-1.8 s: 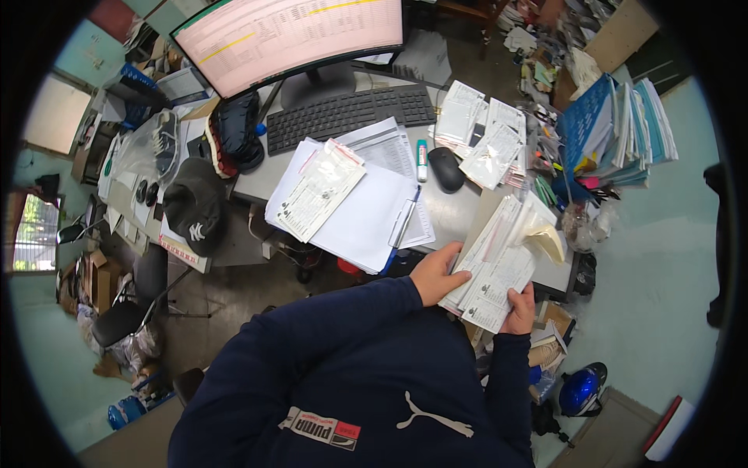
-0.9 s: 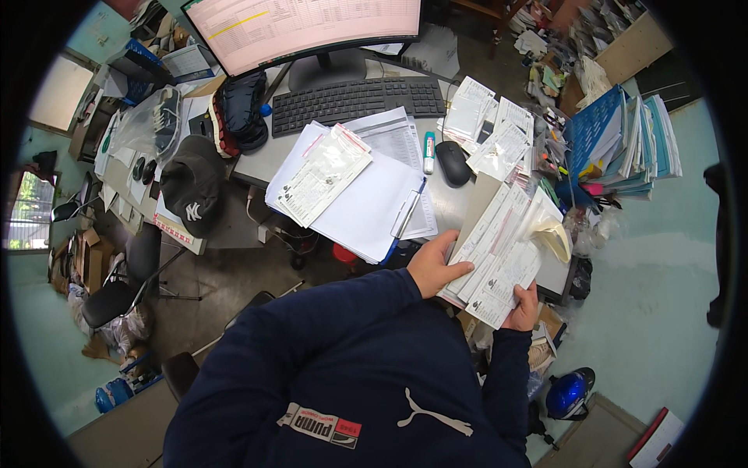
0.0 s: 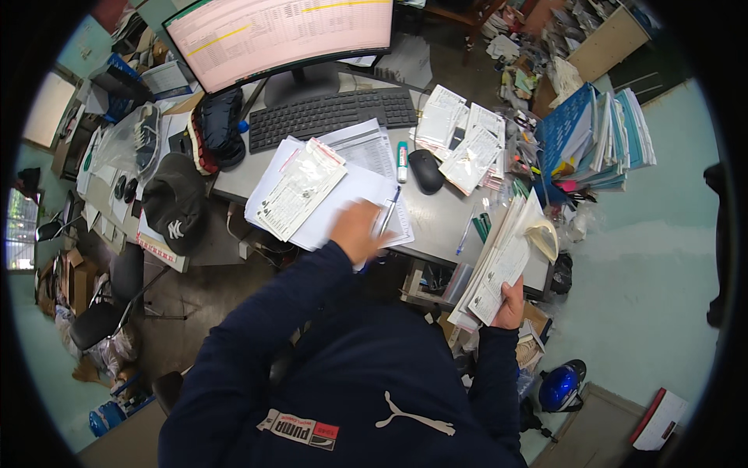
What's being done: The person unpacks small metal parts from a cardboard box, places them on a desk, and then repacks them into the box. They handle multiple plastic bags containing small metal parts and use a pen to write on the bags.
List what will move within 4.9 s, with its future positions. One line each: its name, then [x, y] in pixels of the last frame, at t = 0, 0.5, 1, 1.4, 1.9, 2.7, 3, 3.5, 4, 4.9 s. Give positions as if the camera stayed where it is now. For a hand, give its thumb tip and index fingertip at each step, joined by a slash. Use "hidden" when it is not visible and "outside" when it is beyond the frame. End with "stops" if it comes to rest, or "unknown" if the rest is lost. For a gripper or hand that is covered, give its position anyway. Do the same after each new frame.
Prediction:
stack of bagged paper forms and cardboard: [500, 260] [523, 267] [513, 264] [516, 264] [511, 276] [509, 239] [525, 221] [515, 217] [512, 229] [520, 230]
red-striped zip bag with printed form: [300, 188] [306, 180] [276, 159] [272, 158] [270, 172] stops
zip bag with form and small brass parts: [470, 159] [470, 159] [470, 159] [470, 159] [470, 159] [470, 159] [470, 159] [470, 159] [477, 154] [487, 190]
left hand: [391, 236]/[381, 212] [303, 213]/[284, 171] [275, 199]/[252, 163] [266, 195]/[243, 156] [350, 206]/[338, 183] [501, 265]/[494, 250] [523, 263]/[513, 240] [530, 260]/[524, 230] [473, 193]/[457, 157] [469, 248]/[439, 191]
right hand: [504, 287]/[510, 260] [524, 293]/[533, 265] [518, 288]/[524, 263] [521, 287]/[526, 264] [509, 296]/[516, 274] [504, 271]/[515, 255] [522, 252]/[517, 244] [527, 253]/[536, 243] [536, 261]/[546, 254] [483, 223]/[478, 213]

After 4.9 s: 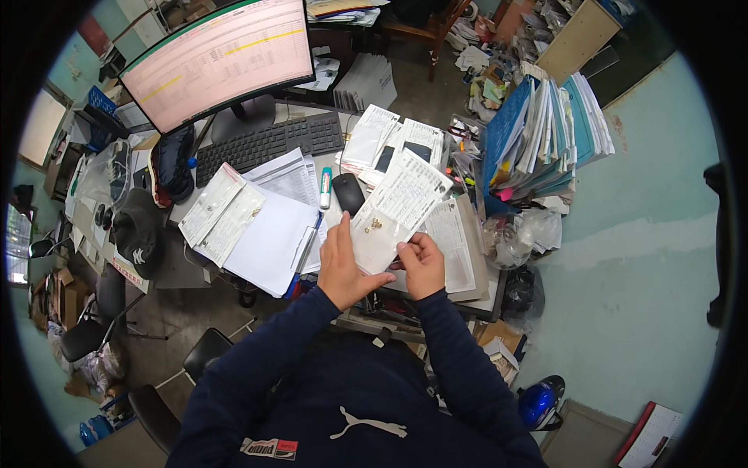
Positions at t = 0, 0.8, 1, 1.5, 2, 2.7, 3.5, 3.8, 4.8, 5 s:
zip bag with form and small brass parts: [395, 211] [262, 223] [253, 231] [241, 256] [224, 277] [217, 273] [282, 292] [309, 309] [292, 293] [305, 283]
left hand: [384, 272]/[345, 215] [264, 249]/[275, 246] [254, 252]/[265, 248] [258, 281]/[258, 281] [244, 289]/[246, 290] [240, 294]/[246, 293] [304, 288]/[302, 286] [307, 278]/[309, 271] [285, 270]/[290, 269] [278, 277]/[282, 274]
right hand: [401, 244]/[399, 234] [323, 257]/[328, 243] [314, 255]/[319, 243] [284, 276]/[287, 272] [246, 299]/[247, 283] [243, 304]/[245, 286] [314, 305]/[319, 283] [365, 286]/[363, 268] [355, 261]/[362, 266] [380, 258]/[387, 260]

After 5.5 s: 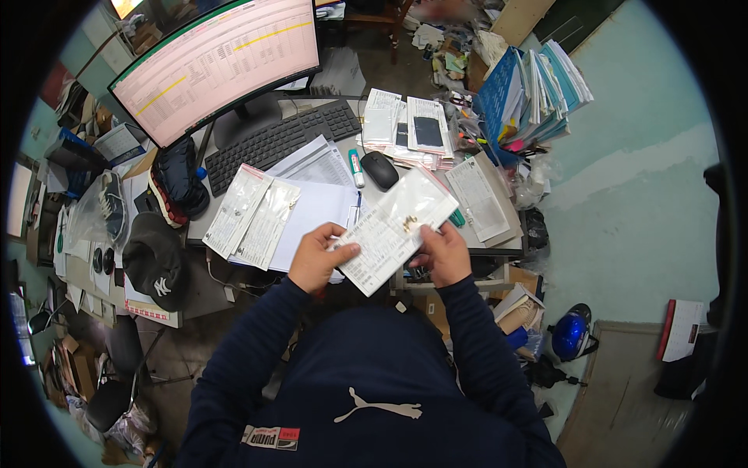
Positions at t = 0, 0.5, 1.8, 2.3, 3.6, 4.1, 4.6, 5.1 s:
zip bag with form and small brass parts: [394, 230] [392, 246] [329, 274] [312, 289] [470, 108] [458, 124] [462, 126] [463, 119]
left hand: [357, 247]/[354, 241] [375, 238]/[375, 240] [317, 263]/[318, 261] [305, 264]/[309, 264] [339, 257]/[359, 266] [328, 297]/[344, 299] [329, 286]/[344, 291] [330, 289]/[345, 293]
right hand: [422, 229]/[420, 222] [402, 246]/[400, 228] [361, 240]/[354, 228] [314, 265]/[318, 265] [478, 99]/[480, 96] [458, 123]/[466, 114] [457, 113]/[471, 102] [469, 104]/[468, 99]

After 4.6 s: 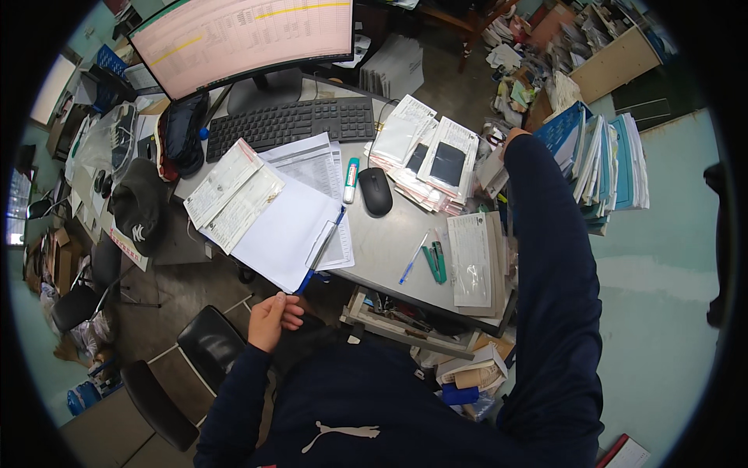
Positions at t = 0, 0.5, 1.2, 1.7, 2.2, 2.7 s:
left hand: [279, 294]/[295, 301] [279, 296]/[296, 302] [273, 298]/[289, 306] [242, 280]/[255, 287] [205, 242]/[207, 253] [229, 217]/[214, 178]
right hand: [493, 152]/[514, 146] [510, 148]/[513, 141] [488, 158]/[516, 148] [444, 168]/[443, 165] [333, 273]/[341, 276] [325, 269]/[337, 269]

